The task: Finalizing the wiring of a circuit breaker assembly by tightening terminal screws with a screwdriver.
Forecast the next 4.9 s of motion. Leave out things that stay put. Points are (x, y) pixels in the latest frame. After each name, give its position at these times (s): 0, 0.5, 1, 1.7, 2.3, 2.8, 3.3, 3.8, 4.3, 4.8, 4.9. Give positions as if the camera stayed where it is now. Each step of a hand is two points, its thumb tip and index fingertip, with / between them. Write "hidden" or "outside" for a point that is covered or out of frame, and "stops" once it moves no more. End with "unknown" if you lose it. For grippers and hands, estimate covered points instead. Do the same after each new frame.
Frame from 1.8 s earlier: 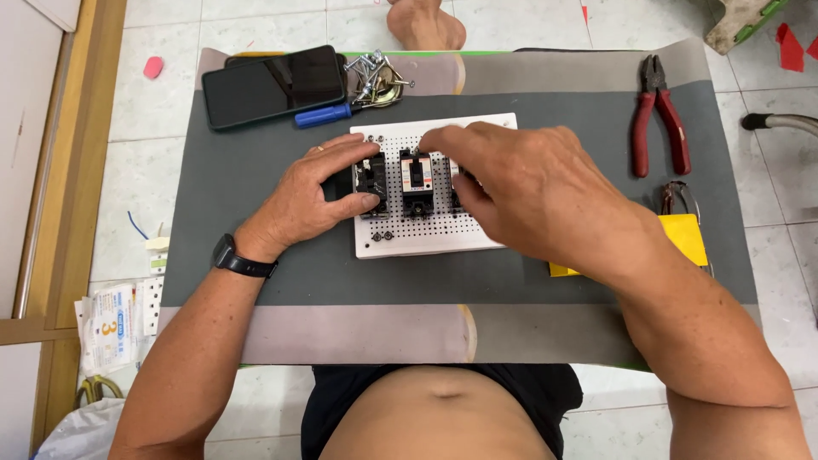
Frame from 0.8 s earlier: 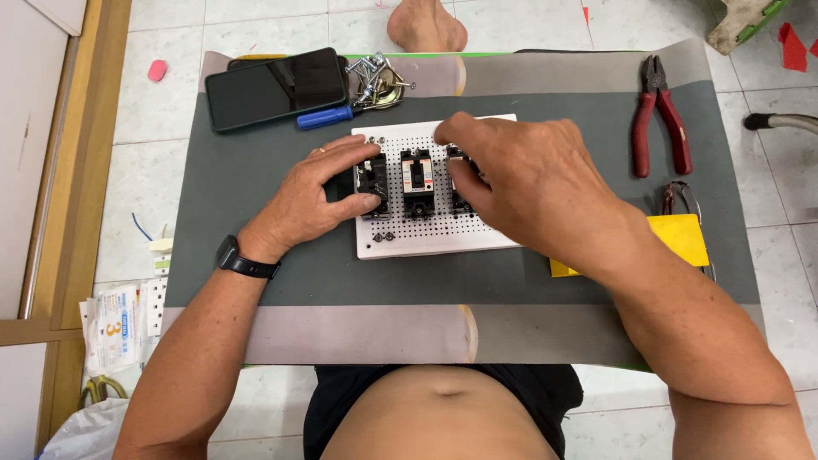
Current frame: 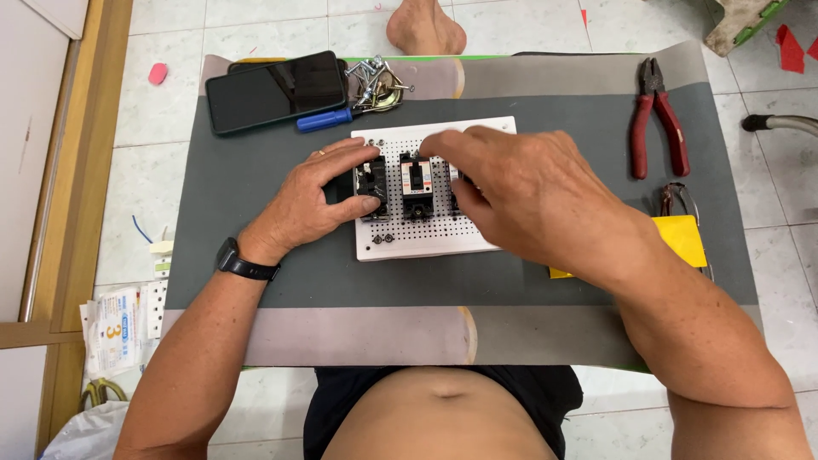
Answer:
left hand: (372, 209)/(378, 155) (373, 209)/(378, 156) (373, 209)/(377, 155) (372, 209)/(376, 155) (371, 208)/(374, 154) (384, 202)/(392, 152) (394, 201)/(396, 163) (392, 207)/(379, 134) stops
right hand: (465, 176)/(436, 151) (459, 164)/(457, 145) (462, 160)/(457, 149) (450, 168)/(429, 141) (457, 174)/(440, 143) (465, 176)/(437, 133) (455, 165)/(447, 139) (459, 178)/(432, 141) (462, 183)/(429, 139) (454, 178)/(440, 158) (447, 167)/(447, 144)

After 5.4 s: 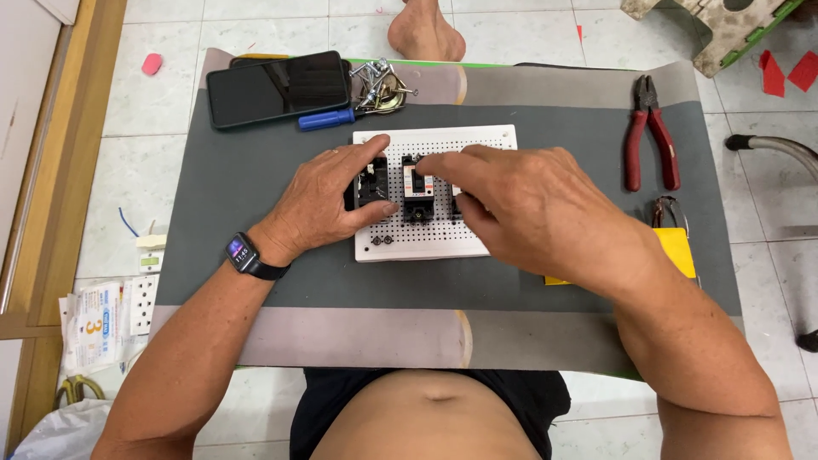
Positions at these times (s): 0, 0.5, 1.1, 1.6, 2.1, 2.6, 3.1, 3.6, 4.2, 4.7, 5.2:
right hand: (467, 189)/(432, 163) (456, 181)/(435, 160) (458, 179)/(453, 159) (463, 180)/(437, 151) (463, 192)/(424, 165) (459, 190)/(435, 158) (460, 169)/(457, 148) (468, 192)/(429, 163) (456, 173)/(448, 150) (464, 191)/(428, 164) (456, 182)/(436, 152)

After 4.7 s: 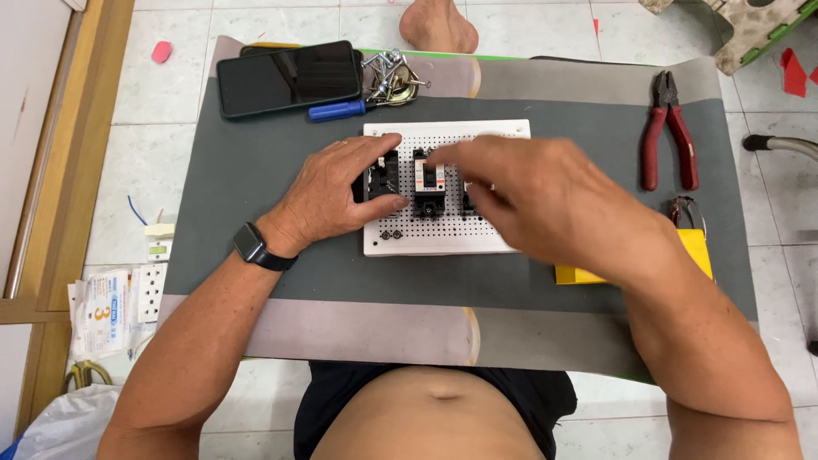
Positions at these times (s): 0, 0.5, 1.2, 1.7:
right hand: (479, 186)/(444, 156) (471, 176)/(452, 144) (477, 184)/(450, 155) (472, 161)/(471, 138)

